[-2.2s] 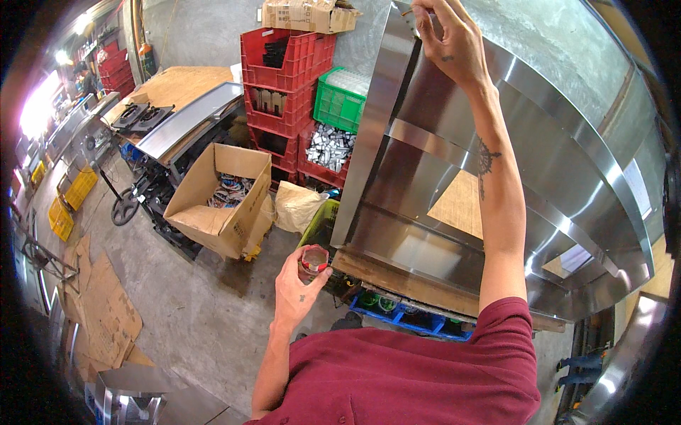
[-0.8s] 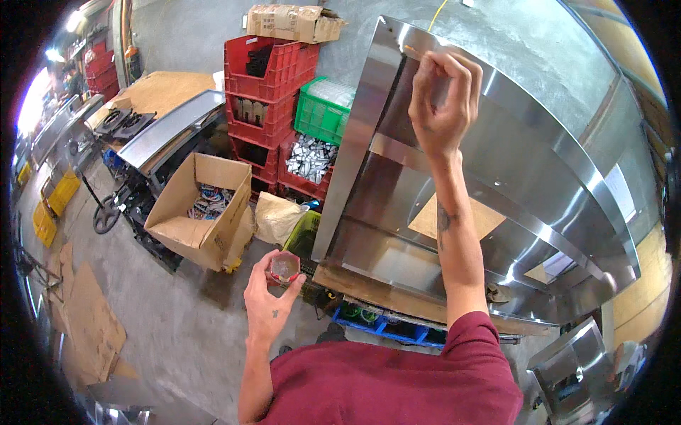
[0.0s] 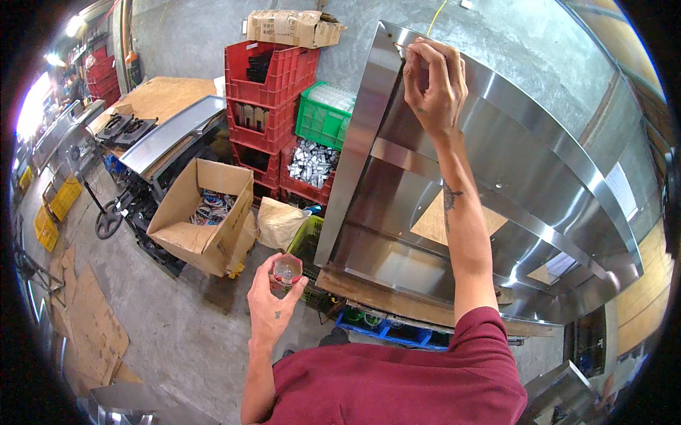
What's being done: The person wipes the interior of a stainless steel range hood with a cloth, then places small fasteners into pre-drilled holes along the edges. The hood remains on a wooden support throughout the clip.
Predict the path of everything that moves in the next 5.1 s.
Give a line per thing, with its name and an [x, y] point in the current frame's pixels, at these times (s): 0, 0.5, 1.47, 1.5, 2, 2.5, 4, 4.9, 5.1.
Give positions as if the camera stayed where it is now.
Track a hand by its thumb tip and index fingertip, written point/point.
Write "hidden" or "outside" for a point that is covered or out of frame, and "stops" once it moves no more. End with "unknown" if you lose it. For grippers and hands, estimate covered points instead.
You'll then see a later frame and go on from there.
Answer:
thin applicator stick: [402, 47] [401, 46] [397, 51] [397, 47] [324, 204] [286, 263] [408, 49] [410, 52] [411, 58]
right hand: [407, 56]/[414, 46] [406, 58]/[412, 47] [403, 62]/[409, 51] [406, 61]/[412, 50] [337, 211]/[339, 199] [302, 271]/[296, 262] [410, 62]/[420, 49] [414, 63]/[423, 52] [415, 66]/[424, 58]

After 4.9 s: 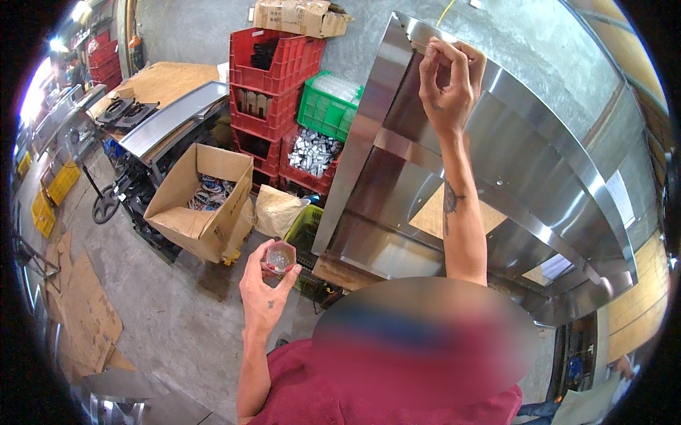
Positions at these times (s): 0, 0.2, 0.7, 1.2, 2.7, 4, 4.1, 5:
small clear cup with red rim: [279, 258] [278, 258] [278, 259] [279, 261] [281, 260] [288, 257] [287, 253] [325, 220]
thin applicator stick: [421, 44] [422, 50] [423, 48] [419, 50] [420, 50] [412, 57] [414, 74] [358, 191]
left hand: [297, 268]/[274, 243] [296, 269]/[273, 242] [297, 269]/[273, 242] [297, 270]/[273, 243] [299, 271]/[275, 245] [306, 268]/[285, 241] [305, 264]/[283, 237] [339, 232]/[313, 205]
right hand: [425, 55]/[434, 45] [425, 58]/[435, 51] [424, 60]/[433, 51] [421, 60]/[429, 49] [421, 60]/[429, 50] [429, 68]/[423, 65] [426, 86]/[420, 82] [367, 191]/[371, 180]

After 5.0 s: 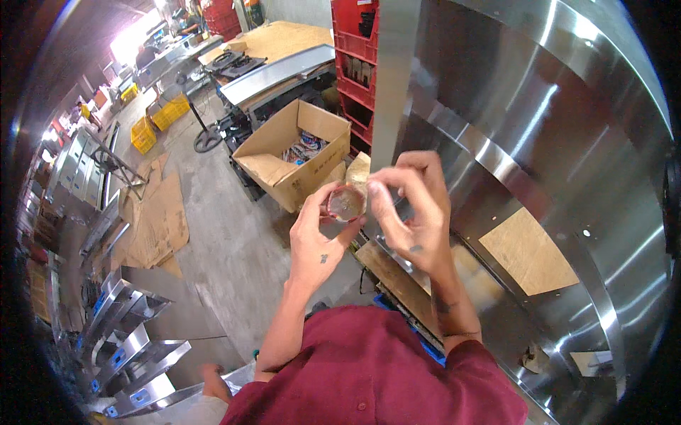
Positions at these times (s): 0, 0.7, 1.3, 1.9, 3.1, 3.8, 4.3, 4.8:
small clear cup with red rim: [345, 204] [332, 217] [340, 220] [343, 222] [339, 219] [334, 224] [300, 255] [296, 258]
thin applicator stick: [361, 183] hidden hidden hidden [370, 205] [401, 207] [382, 239] [380, 240]
left hand: [358, 222]/[336, 184] [353, 231]/[327, 198] [358, 236]/[333, 201] [362, 237]/[337, 202] [352, 234]/[329, 199] [346, 238]/[325, 205] [318, 261]/[290, 239] [314, 266]/[287, 244]
right hand: [375, 185]/[380, 174] [429, 17]/[431, 16] [427, 11]/[423, 7] [430, 9]/[426, 6] [382, 200]/[385, 190] [411, 212]/[413, 207] [389, 234]/[390, 233] [388, 234]/[388, 233]

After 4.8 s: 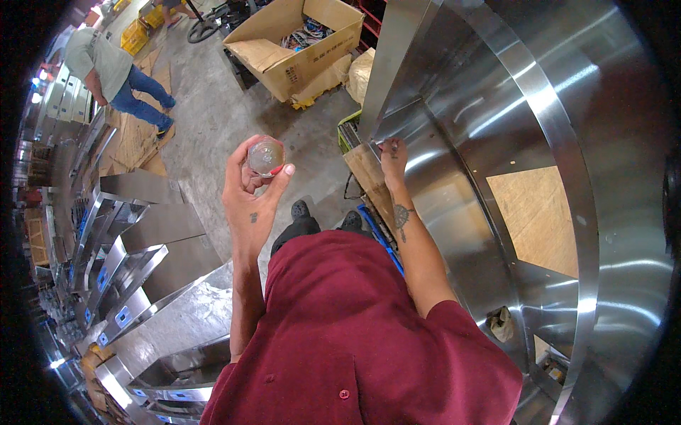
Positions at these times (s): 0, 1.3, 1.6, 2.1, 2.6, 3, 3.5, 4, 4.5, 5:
small clear cup with red rim: [266, 157] [272, 151] [271, 152] [270, 153] [269, 153] [269, 155] [256, 156] [260, 160] [325, 154] [335, 160]
thin applicator stick: [376, 145] [377, 147] [374, 146] [373, 144] [373, 144] [385, 159] [273, 162] [263, 160] [378, 160] [380, 147]
left hand: [287, 169]/[257, 138] [292, 165]/[264, 132] [291, 166]/[261, 133] [290, 167]/[262, 134] [289, 167]/[262, 135] [287, 169]/[263, 137] [263, 172]/[256, 136] [261, 174]/[263, 141] [327, 164]/[328, 146] [337, 168]/[338, 153]
right hand: [385, 139]/[385, 139] [383, 144]/[386, 143] [380, 144]/[386, 144] [379, 144]/[383, 145] [379, 143]/[383, 143] [393, 153]/[397, 156] [280, 177]/[285, 168] [267, 171]/[269, 164] [380, 165]/[383, 166] [381, 154]/[386, 155]

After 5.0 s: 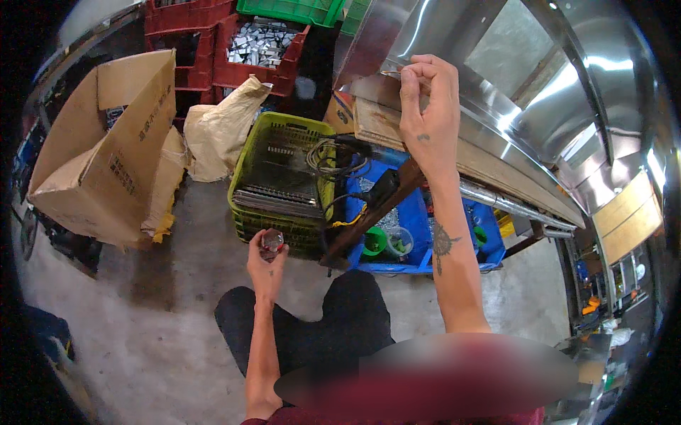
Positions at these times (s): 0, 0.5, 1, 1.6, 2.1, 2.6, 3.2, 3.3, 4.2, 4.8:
small clear cup with red rim: [271, 242] [276, 248] [274, 250] [273, 250] [276, 249] [282, 243] [284, 255] stops
thin applicator stick: [393, 71] [390, 70] [387, 71] [388, 71] [389, 69] [288, 241] [396, 90] [395, 85] [375, 75] [374, 75]
left hand: [284, 248]/[265, 231] [287, 252]/[267, 237] [287, 255]/[268, 239] [285, 256]/[266, 239] [286, 255]/[268, 239] [294, 254]/[271, 228] [297, 262]/[277, 241] stops
right hand: [407, 74]/[412, 72] [402, 74]/[408, 70] [401, 72]/[404, 68] [402, 72]/[404, 69] [406, 73]/[409, 67] [296, 243]/[298, 235] [407, 110]/[414, 103] [409, 99]/[416, 91] [384, 88]/[390, 83] [382, 83]/[389, 77]

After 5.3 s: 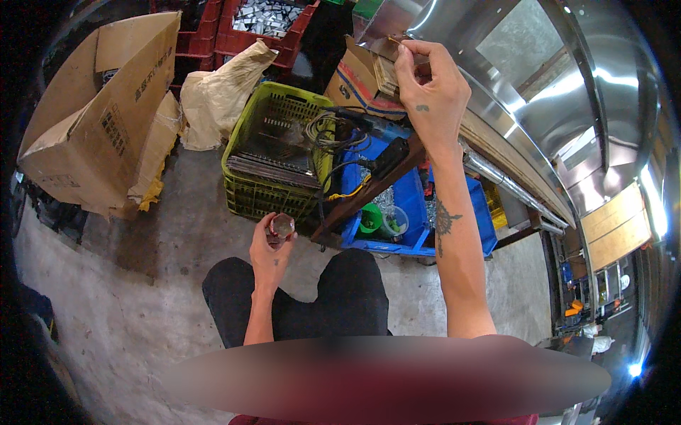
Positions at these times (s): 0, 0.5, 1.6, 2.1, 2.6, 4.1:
thin applicator stick: [395, 39] [392, 40] [381, 40] [375, 44] [371, 41] [356, 42]
right hand: [401, 52]/[408, 49] [400, 51]/[406, 47] [390, 51]/[397, 48] [386, 48]/[391, 44] [383, 48]/[388, 42] [367, 50]/[372, 46]

